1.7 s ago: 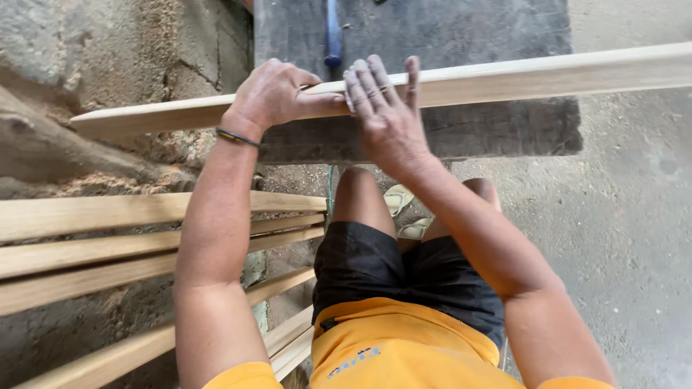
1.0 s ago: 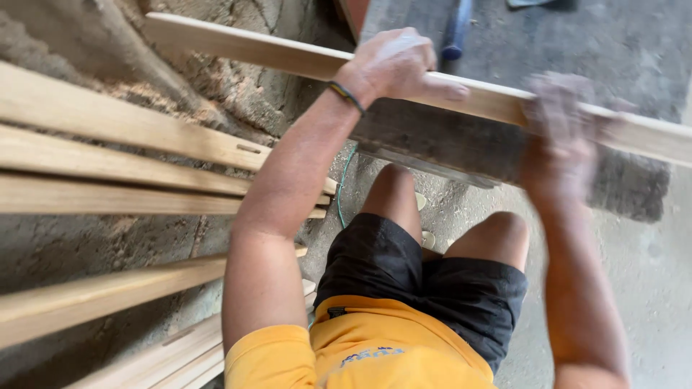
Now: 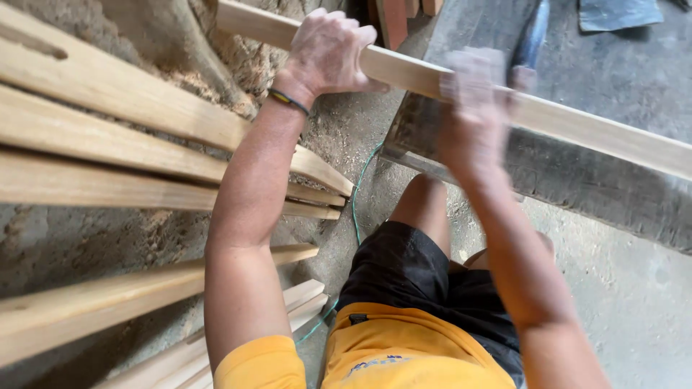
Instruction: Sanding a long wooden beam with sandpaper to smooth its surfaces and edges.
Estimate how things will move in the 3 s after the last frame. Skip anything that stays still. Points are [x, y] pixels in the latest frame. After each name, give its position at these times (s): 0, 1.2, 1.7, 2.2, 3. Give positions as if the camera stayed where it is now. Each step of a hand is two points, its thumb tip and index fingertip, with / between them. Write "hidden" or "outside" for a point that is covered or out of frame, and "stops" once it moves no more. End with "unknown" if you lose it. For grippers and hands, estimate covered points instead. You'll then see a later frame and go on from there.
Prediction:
long pale wooden beam with mortises: [573, 128] [611, 118] [537, 98] [543, 106] [531, 102]
worn purple-white sandpaper piece: hidden [496, 67] [386, 28] [390, 45] [259, 6]
left hand: [393, 84]/[358, 54] [478, 93]/[508, 20] [377, 35]/[367, 53] [388, 57]/[386, 41] [262, 14]/[250, 4]
right hand: [464, 106]/[453, 58] [509, 82]/[502, 61] [519, 125]/[565, 77] [533, 115]/[571, 86] [533, 113]/[571, 82]

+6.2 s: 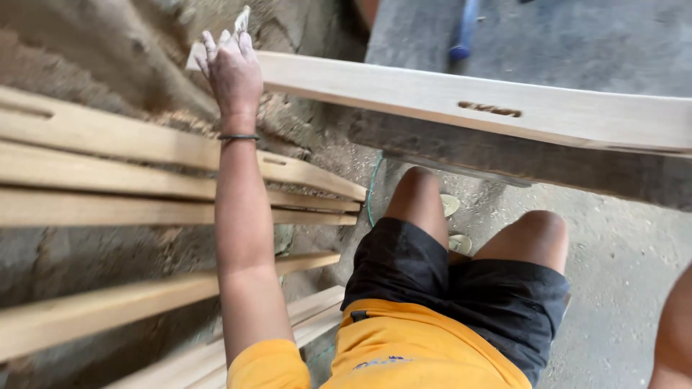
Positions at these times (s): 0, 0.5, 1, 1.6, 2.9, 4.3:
long pale wooden beam with mortises: hidden [572, 120] [584, 117] [608, 115] [605, 116] [638, 117]
worn purple-white sandpaper piece: [229, 35] [536, 59] stops
left hand: [252, 38]/[252, 39] outside outside [525, 91]/[520, 64] [494, 130]/[459, 74] [575, 140]/[553, 82]

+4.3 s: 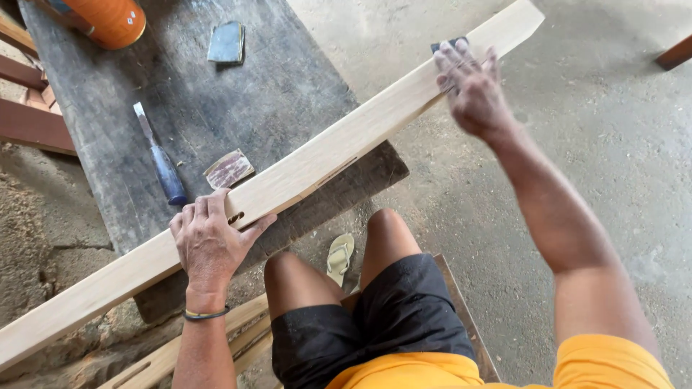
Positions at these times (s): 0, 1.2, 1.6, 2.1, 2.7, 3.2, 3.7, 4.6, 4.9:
long pale wooden beam with mortises: [297, 175] [295, 176] [283, 187] [280, 194] [267, 214] [286, 218] [306, 208] [322, 197] [324, 195]
blue-gray sandpaper sheet: [450, 49] [250, 178] [386, 109] [388, 113] [371, 126] [360, 156] [391, 139] [439, 115] [454, 108]
left hand: [274, 218]/[225, 198] [264, 228]/[222, 198] [234, 250]/[186, 226] [232, 253]/[180, 235] [227, 266]/[168, 249] [236, 267]/[191, 257] [248, 265]/[197, 266] [250, 258]/[198, 258] [250, 259]/[198, 262]
right hand: [448, 69]/[442, 47] [253, 218]/[242, 192] [374, 140]/[366, 120] [369, 139]/[363, 115] [361, 157]/[353, 131] [376, 189]/[343, 173] [396, 170]/[379, 138] unknown

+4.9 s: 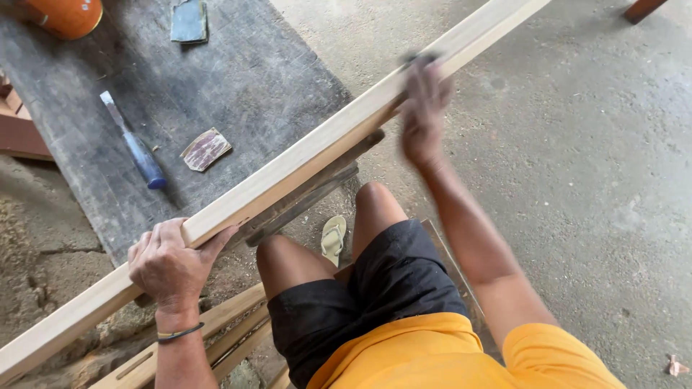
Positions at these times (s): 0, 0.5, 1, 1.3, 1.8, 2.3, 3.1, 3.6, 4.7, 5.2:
long pale wooden beam with mortises: [303, 160] [273, 180] [268, 161] [284, 169] [292, 165] [310, 149] [296, 164] [310, 154] [285, 162] [279, 152]
blue-gray sandpaper sheet: [422, 61] [291, 155] [424, 26] [307, 137] [358, 108] [316, 129] [252, 160] [505, 38] [397, 72] [206, 204]
left hand: [235, 228]/[183, 235] [227, 231]/[181, 225] [207, 222]/[174, 226] [213, 242]/[179, 232] [221, 239]/[176, 223] [227, 234]/[181, 221] [222, 240]/[173, 221] [231, 238]/[179, 223] [140, 315]/[89, 305] [167, 300]/[114, 293]
right hand: [421, 103]/[417, 72] [297, 188]/[284, 172] [415, 69]/[417, 35] [317, 174]/[297, 150] [366, 115]/[355, 109] unknown

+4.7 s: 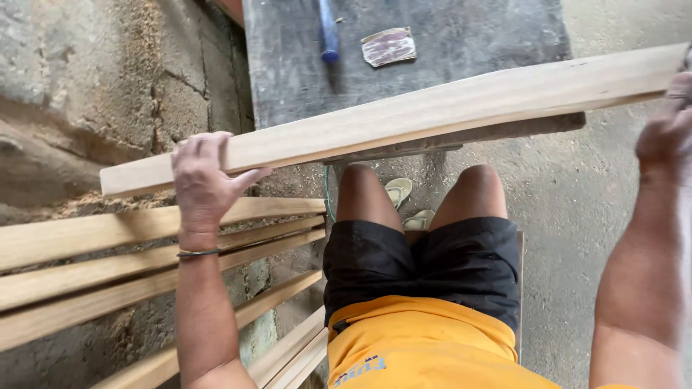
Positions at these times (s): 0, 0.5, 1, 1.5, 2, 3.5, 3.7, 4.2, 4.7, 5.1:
long pale wooden beam with mortises: [487, 99] [510, 84] [429, 112] [365, 141] [416, 124] [488, 92] [503, 87] [516, 84] [533, 77] [519, 73]
blue-gray sandpaper sheet: [687, 59] [383, 102] [312, 125] [211, 169] [186, 168] [184, 165] [237, 150] [445, 80] [606, 51] [321, 118]
left hand: [278, 173]/[237, 140] [305, 172]/[264, 141] [127, 207]/[141, 168] [68, 229]/[105, 169] [65, 232]/[99, 170] [124, 176]/[118, 160] [141, 170]/[126, 163] [138, 173]/[135, 159] [155, 187]/[159, 178] [151, 165]/[156, 160]
right hand: [676, 76]/[680, 45] [388, 135]/[375, 108] [300, 166]/[300, 140] [229, 200]/[196, 184] [201, 206]/[173, 186] [195, 199]/[173, 177] [248, 181]/[225, 159] [435, 115]/[417, 88] [581, 81]/[573, 55] [326, 157]/[315, 127]

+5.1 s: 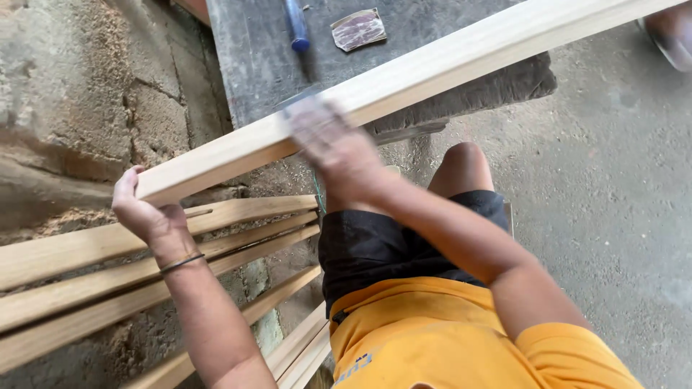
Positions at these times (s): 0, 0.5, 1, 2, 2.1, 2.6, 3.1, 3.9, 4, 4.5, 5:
long pale wooden beam with mortises: [492, 41] [445, 33] [380, 62] [405, 45] [412, 36] [465, 7] outside [460, 29] [469, 25] [448, 31] [379, 74]
blue-gray sandpaper sheet: [301, 107] outside [123, 161] [116, 162] [124, 154] [397, 10] [409, 13] [428, 18] outside [252, 110] [169, 154]
left hand: [132, 174]/[136, 168] [108, 147]/[137, 158] [65, 192]/[122, 146] [85, 175]/[125, 160] [80, 174]/[118, 158] [72, 156]/[83, 153] [92, 126]/[129, 143] [120, 162]/[144, 167] [115, 162]/[144, 161] [60, 189]/[117, 158] [37, 222]/[100, 161]
right hand: [310, 146]/[295, 117] [513, 14]/outside [158, 193]/[119, 177] [150, 191]/[112, 179] [162, 184]/[124, 172] [401, 65]/[376, 28] outside [432, 55]/[420, 26] [510, 10]/outside [258, 150]/[239, 126] [188, 188]/[160, 169]

